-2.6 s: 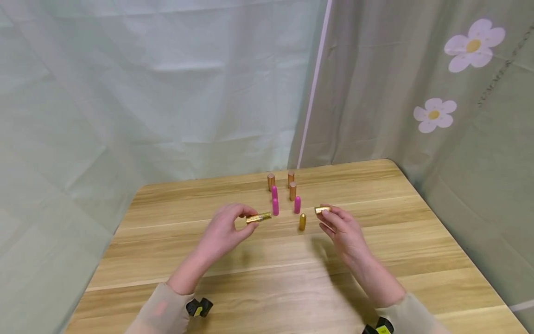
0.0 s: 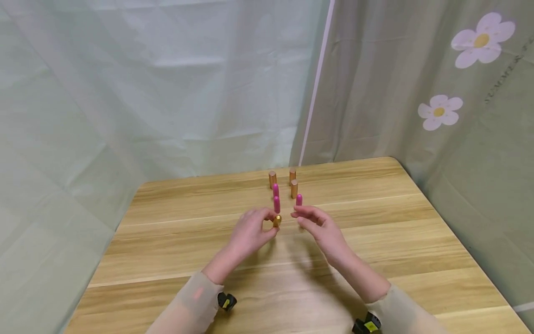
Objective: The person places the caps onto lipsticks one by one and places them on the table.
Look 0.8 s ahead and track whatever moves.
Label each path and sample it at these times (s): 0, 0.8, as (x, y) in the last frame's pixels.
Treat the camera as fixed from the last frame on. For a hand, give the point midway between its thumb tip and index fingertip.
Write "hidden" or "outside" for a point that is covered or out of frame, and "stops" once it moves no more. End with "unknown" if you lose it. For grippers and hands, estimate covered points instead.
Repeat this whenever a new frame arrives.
right hand: (287, 214) (329, 211)

